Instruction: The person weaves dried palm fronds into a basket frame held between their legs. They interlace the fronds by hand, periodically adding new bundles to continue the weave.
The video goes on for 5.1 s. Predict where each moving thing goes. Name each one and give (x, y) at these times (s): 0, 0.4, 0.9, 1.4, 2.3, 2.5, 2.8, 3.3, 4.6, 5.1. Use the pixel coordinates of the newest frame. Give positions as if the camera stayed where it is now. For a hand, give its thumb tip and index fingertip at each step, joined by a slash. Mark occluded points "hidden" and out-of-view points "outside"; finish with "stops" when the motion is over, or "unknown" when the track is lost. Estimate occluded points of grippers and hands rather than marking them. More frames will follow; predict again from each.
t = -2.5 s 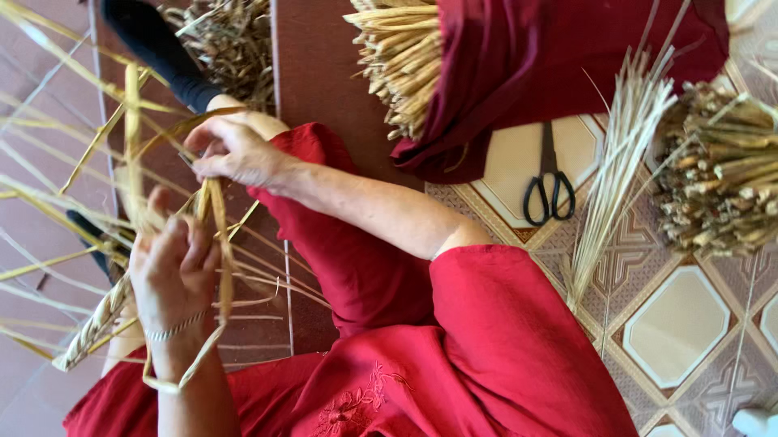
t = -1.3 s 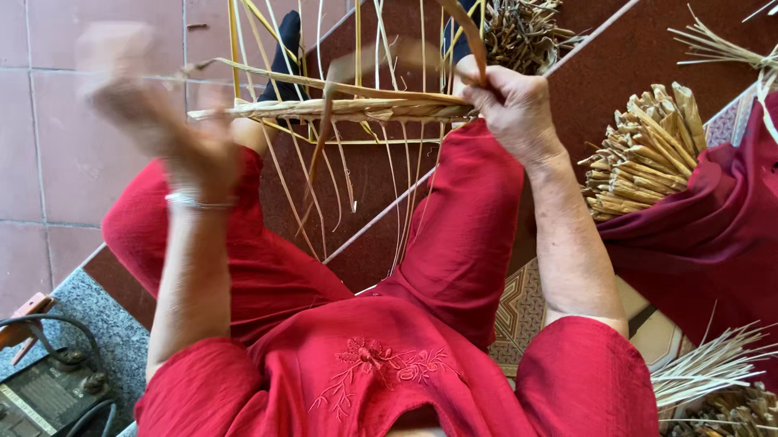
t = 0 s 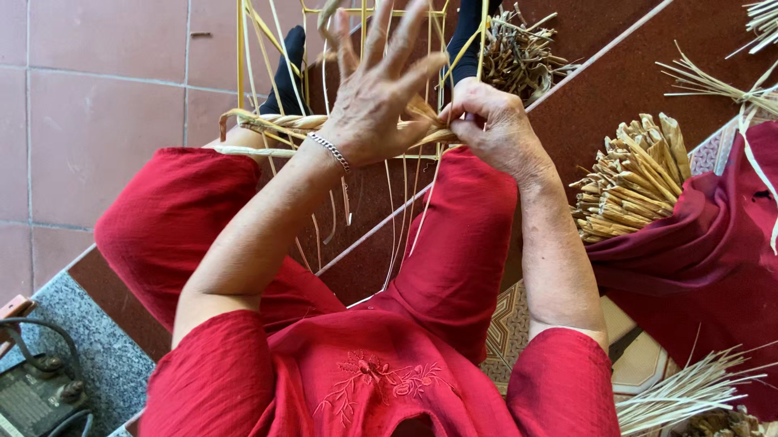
yellow wire basket frame with woven band: (359, 103) (360, 108) (330, 96) (361, 90) (360, 104) stops
dried palm frond: hidden hidden hidden (610, 132) (408, 84) (419, 95) (467, 77) (331, 103) (332, 112) hidden
left hand: (430, 120)/(431, 70) (376, 129)/(380, 125) (218, 90)/(214, 84) (301, 105)/(308, 96) (297, 57)/outside (442, 113)/(444, 40) (457, 89)/(458, 56) (422, 102)/(415, 97) (380, 141)/(384, 131) (421, 119)/(426, 109)
right hand: (449, 117)/(443, 116) (456, 87)/(454, 97) (600, 136)/(598, 133) (606, 128)/(608, 133) (500, 120)/(507, 113) (490, 102)/(500, 94) (506, 92)/(531, 80) (463, 109)/(466, 105) (454, 98)/(444, 90) (449, 114)/(445, 106)

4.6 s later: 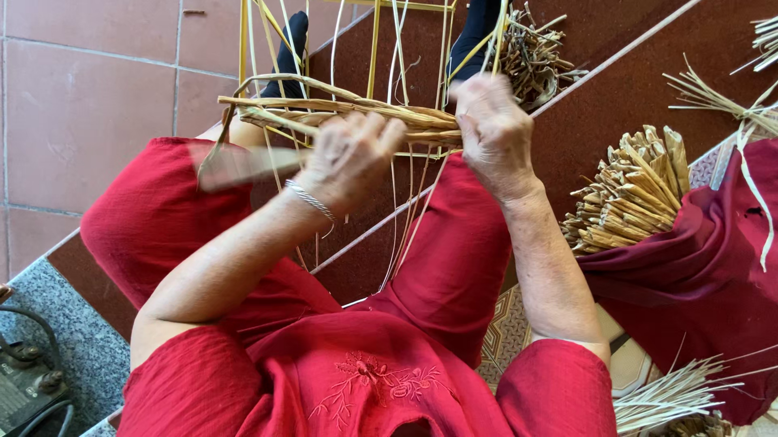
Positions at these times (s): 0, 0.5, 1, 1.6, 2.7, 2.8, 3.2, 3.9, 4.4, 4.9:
yellow wire basket frame with woven band: (365, 100) (367, 98) (368, 97) (369, 99) (374, 102) (373, 98) stops
left hand: (382, 139)/(386, 128) (426, 119)/(431, 109) (416, 51)/(423, 56) (394, 69)/outside (380, 69)/(379, 49) (389, 89)/(397, 83) (430, 72)/(422, 73) (387, 101)/(388, 32) (396, 136)/(373, 124) (259, 118)/(277, 82)
right hand: (460, 100)/(451, 91) (454, 116)/(450, 107) (454, 111)/(449, 105) (443, 116)/(436, 112) (428, 117)/(425, 108) (429, 111)/(433, 101) (442, 110)/(435, 104) (422, 114)/(414, 112) (429, 101)/(435, 104) (421, 95)/(434, 77)

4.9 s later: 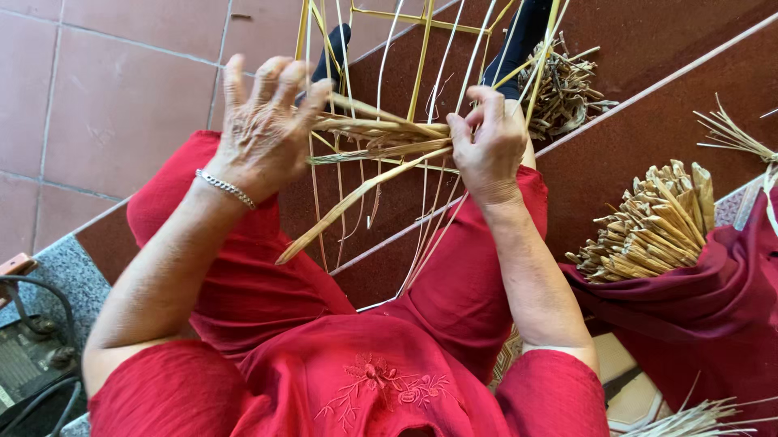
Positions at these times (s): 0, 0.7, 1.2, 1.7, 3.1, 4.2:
yellow wire basket frame with woven band: (411, 107) (418, 104) (418, 107) (415, 106) (417, 103) (426, 90)
left hand: (299, 120)/(322, 87) (411, 110)/(415, 88) (438, 76)/(431, 82) (400, 127)/(411, 84) (381, 84)/(393, 62) (418, 90)/(395, 111)
right hand: (453, 111)/(468, 95) (446, 121)/(445, 117) (457, 114)/(446, 115) (435, 122)/(431, 119) (423, 116)/(420, 108) (430, 108)/(423, 105)

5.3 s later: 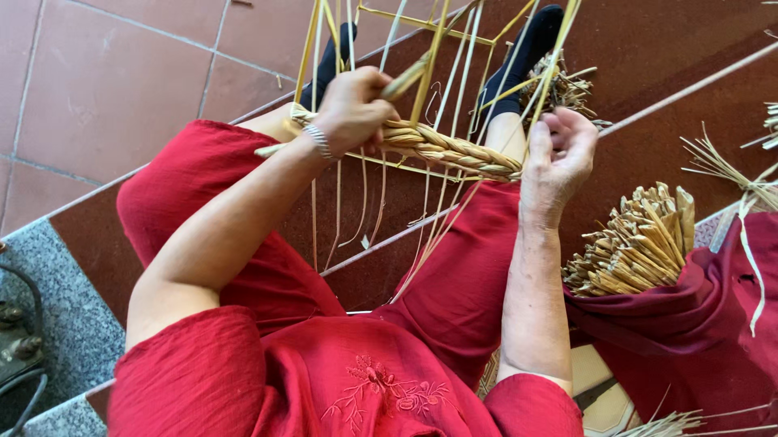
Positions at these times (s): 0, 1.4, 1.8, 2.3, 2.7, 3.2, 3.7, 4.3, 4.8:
yellow wire basket frame with woven band: (416, 107) (439, 116) (437, 119) (443, 118) (446, 111) (448, 115) stops
left hand: (384, 105)/(393, 92) (372, 93)/(378, 124) (283, 88)/(278, 75) (367, 158)/(370, 144) (401, 140)/(412, 124) (388, 89)/(393, 101) (376, 146)/(372, 131) (405, 195)/(386, 157) (385, 154)/(380, 148)
right hand: (538, 122)/(551, 115) (541, 125)/(530, 123) (551, 147)/(580, 129) (434, 149)/(429, 126) (429, 133)/(425, 128) (431, 127)/(427, 123) (421, 140)/(413, 125) (427, 121)/(439, 110) (415, 153)/(405, 134)

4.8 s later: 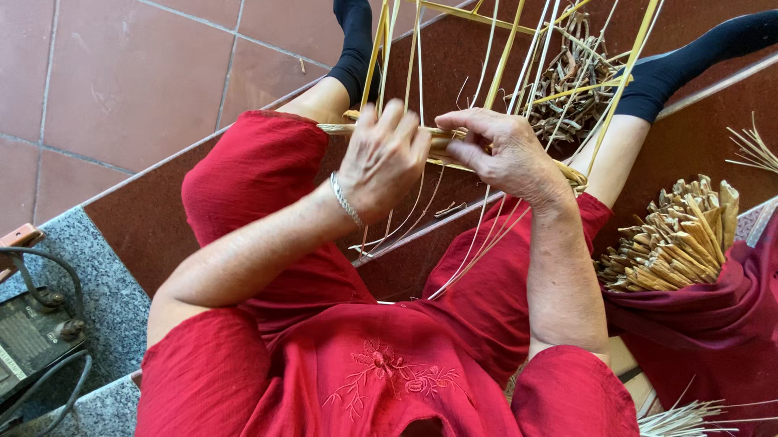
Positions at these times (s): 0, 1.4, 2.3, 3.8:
yellow wire basket frame with woven band: (484, 109) (487, 108) (510, 106) (384, 93)
left hand: (417, 146)/(412, 139) (396, 140)/(389, 116) (426, 141)/(407, 137) (285, 111)/(282, 111)
right hand: (449, 145)/(439, 126) (436, 139)/(427, 131) (614, 147)/(640, 125) (649, 224)/(661, 224)

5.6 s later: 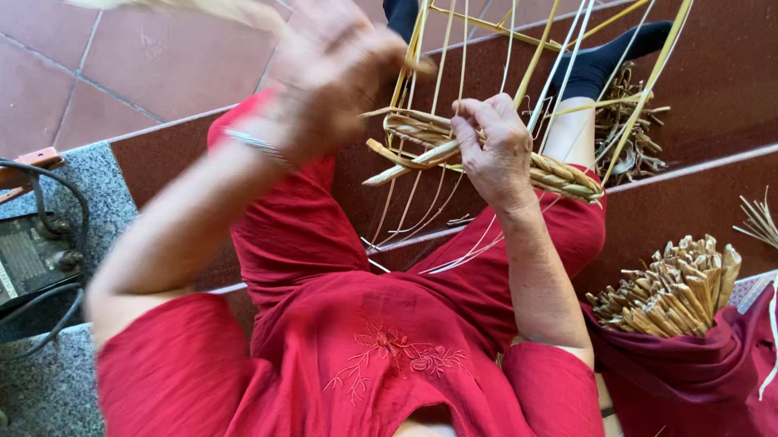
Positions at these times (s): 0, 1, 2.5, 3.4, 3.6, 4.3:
yellow wire basket frame with woven band: (504, 109) (510, 110) (521, 102) stops
dried palm frond: hidden (362, 112) (336, 108) (331, 106) (309, 32) (349, 47)
right hand: (458, 119)/(462, 110) (453, 114)/(443, 106) (436, 127)/(437, 121) (430, 145)/(426, 118) (431, 123)/(431, 115) (435, 114)/(431, 107)

